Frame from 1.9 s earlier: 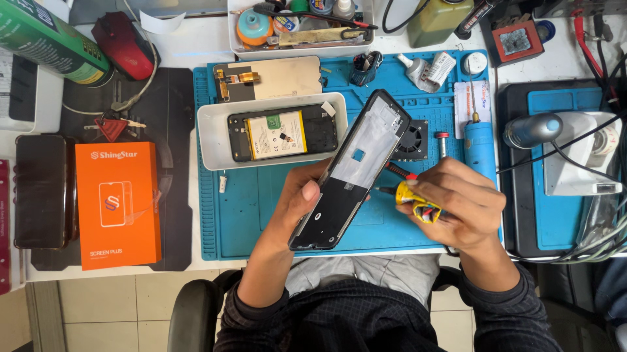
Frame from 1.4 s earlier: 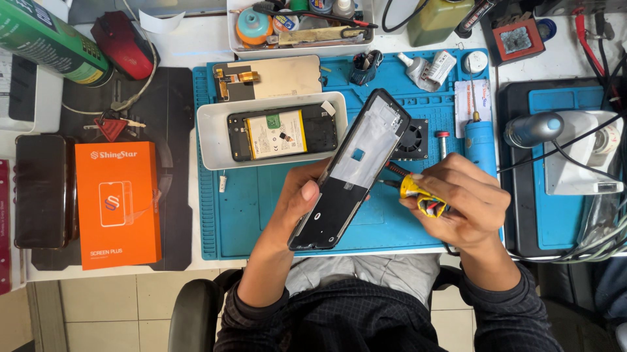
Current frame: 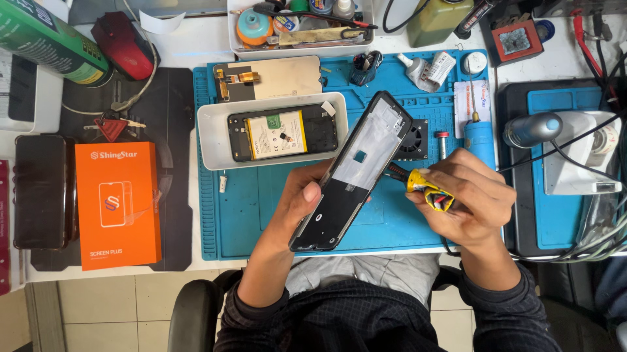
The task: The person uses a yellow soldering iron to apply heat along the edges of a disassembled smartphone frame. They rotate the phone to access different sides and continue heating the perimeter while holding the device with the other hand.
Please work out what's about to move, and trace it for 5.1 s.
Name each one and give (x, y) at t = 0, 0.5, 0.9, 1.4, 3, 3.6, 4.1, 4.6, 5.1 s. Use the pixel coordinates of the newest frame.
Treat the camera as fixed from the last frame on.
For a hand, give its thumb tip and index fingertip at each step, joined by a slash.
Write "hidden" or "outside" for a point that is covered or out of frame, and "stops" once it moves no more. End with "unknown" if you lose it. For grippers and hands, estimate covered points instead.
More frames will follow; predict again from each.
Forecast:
yellow glue tube with black nozzle: (424, 188) (426, 186) (426, 187) (428, 187) hidden (477, 185) (439, 200) stops
left hand: (313, 190)/(361, 171) (312, 192)/(362, 172) (312, 194)/(361, 172) (310, 193)/(361, 168) (306, 170)/(352, 186) (302, 184)/(360, 179) (305, 185)/(360, 178) stops

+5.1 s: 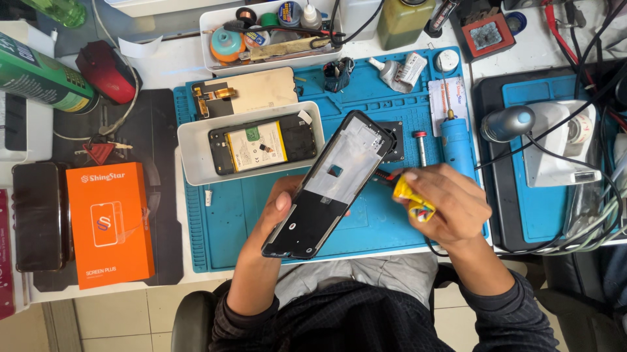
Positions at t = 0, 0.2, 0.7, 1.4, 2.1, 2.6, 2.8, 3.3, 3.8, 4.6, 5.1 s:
black and silver smartphone frame: (330, 186) (318, 176) (153, 194) (72, 266) (81, 255) (97, 229) (114, 214) (265, 202) (346, 184) (340, 197) (341, 197)
yellow glue tube with black nozzle: (409, 197) (456, 161) (353, 281) (279, 312) (307, 226) (305, 81) (287, 69) (394, 125) (438, 191) (423, 204) (416, 204)
left hand: (280, 199)/(339, 185) (259, 184)/(327, 161) (52, 253)/(181, 186) outside/(116, 263) outside/(111, 228) outside/(119, 202) (22, 261)/(137, 193) (210, 233)/(291, 187) (308, 198)/(364, 172) (301, 206)/(355, 189) (303, 204)/(355, 190)
right hand: (404, 185)/(418, 173) (432, 166)/(446, 151) (339, 287)/(332, 263) (277, 319)/(268, 303) (287, 243)/(286, 205) (287, 104)/(292, 88) (269, 92)/(274, 78) (371, 147)/(371, 113) (414, 187)/(441, 170) (408, 198)/(424, 184) (404, 196)/(418, 183)

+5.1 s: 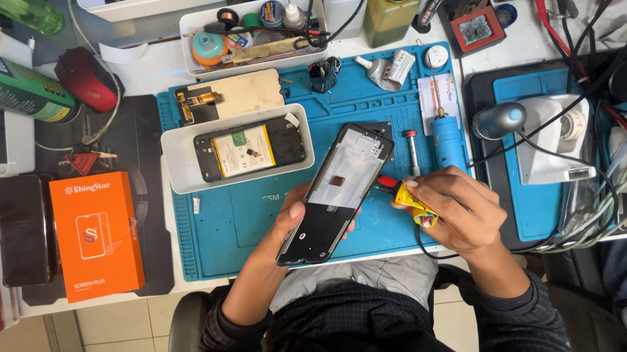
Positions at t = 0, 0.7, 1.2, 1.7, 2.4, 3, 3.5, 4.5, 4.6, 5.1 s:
black and silver smartphone frame: (335, 196) (334, 198) (334, 199) (335, 199) (335, 200) (336, 204) stops
left hand: (295, 206)/(350, 187) (292, 209)/(351, 187) (294, 209)/(351, 190) (294, 211)/(352, 194) (295, 213)/(352, 199) (295, 218)/(352, 202) (294, 221)/(354, 200) unknown
right hand: (401, 194)/(414, 181) (401, 201)/(413, 184) (405, 201)/(416, 183) (405, 200)/(416, 182) (407, 203)/(419, 182) (407, 205)/(420, 185) (406, 200)/(419, 185) (407, 197)/(424, 183) (409, 202)/(422, 185) (412, 198)/(425, 183)

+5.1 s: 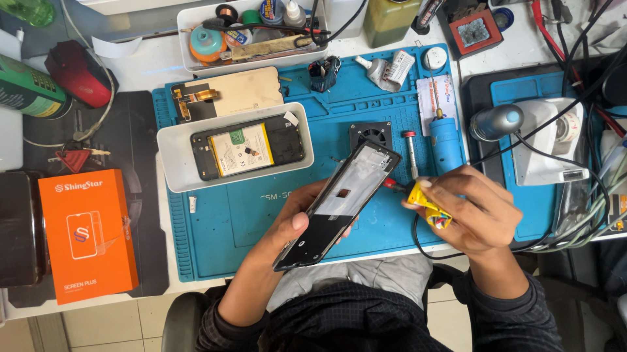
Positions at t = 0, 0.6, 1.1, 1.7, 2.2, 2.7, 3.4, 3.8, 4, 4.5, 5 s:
black and silver smartphone frame: (338, 205) (283, 209) (283, 224) (289, 224) (285, 223) (283, 225) (286, 226) stops
yellow glue tube with black nozzle: (425, 201) (394, 200) (375, 207) (365, 211) (369, 208) (367, 212) (364, 214) (365, 211) (365, 213) (363, 217) (367, 212)
left hand: (296, 220)/(355, 198) (244, 231)/(304, 196) (251, 241)/(305, 217) (255, 240)/(310, 215) (251, 238)/(310, 209) (246, 241)/(309, 212) (250, 242)/(311, 209) (251, 242)/(311, 209) (251, 244)/(312, 207) (251, 246)/(311, 208) (250, 246)/(312, 213)
right hand: (414, 195)/(428, 181) (379, 205)/(388, 178) (359, 200)/(373, 192) (355, 205)/(363, 198) (357, 204)/(367, 196) (357, 208)/(366, 200) stops

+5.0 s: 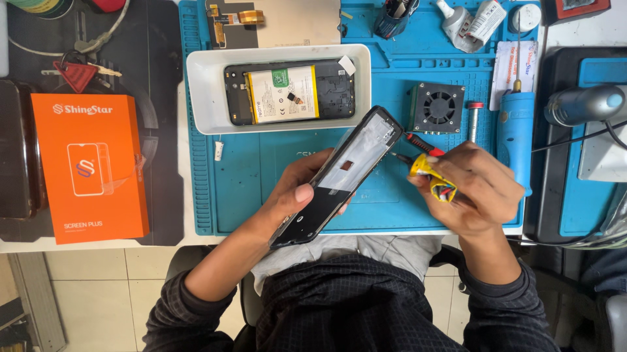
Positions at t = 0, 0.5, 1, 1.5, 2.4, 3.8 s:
yellow glue tube with black nozzle: (429, 173) (430, 172) (436, 168) (438, 167) (440, 166) (444, 163)
right hand: (412, 166)/(435, 161) (413, 166)/(438, 161) (415, 163)/(441, 157) (417, 163)/(443, 157) (421, 159)/(449, 156) (423, 156)/(452, 154)

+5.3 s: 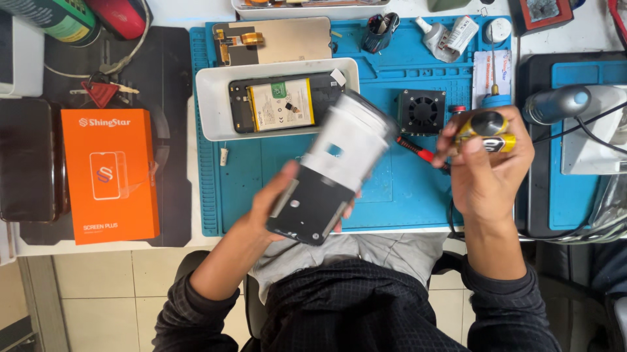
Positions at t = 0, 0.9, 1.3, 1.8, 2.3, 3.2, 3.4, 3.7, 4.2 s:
black and silver smartphone frame: (331, 168) (352, 202) (320, 143) (270, 133) (260, 134) (260, 138) (261, 136) (274, 141) (278, 142)
yellow glue tube with black nozzle: (487, 133) (437, 162) (423, 164) (383, 205) (366, 218) (358, 223) (356, 224) (360, 227) (359, 231)
left hand: (289, 165)/(354, 174) (275, 139)/(362, 180) (252, 168)/(354, 128) (212, 157)/(296, 107) (203, 172)/(294, 113) (202, 176)/(292, 117) (203, 174)/(291, 114) (217, 175)/(305, 120) (222, 172)/(310, 121)
right hand: (472, 140)/(474, 130) (409, 171)/(425, 156) (396, 162)/(410, 155) (360, 209)/(381, 184) (348, 209)/(363, 204) (343, 216)/(357, 208) (342, 219)/(357, 210) (345, 223)/(362, 213) (343, 227)/(362, 218)

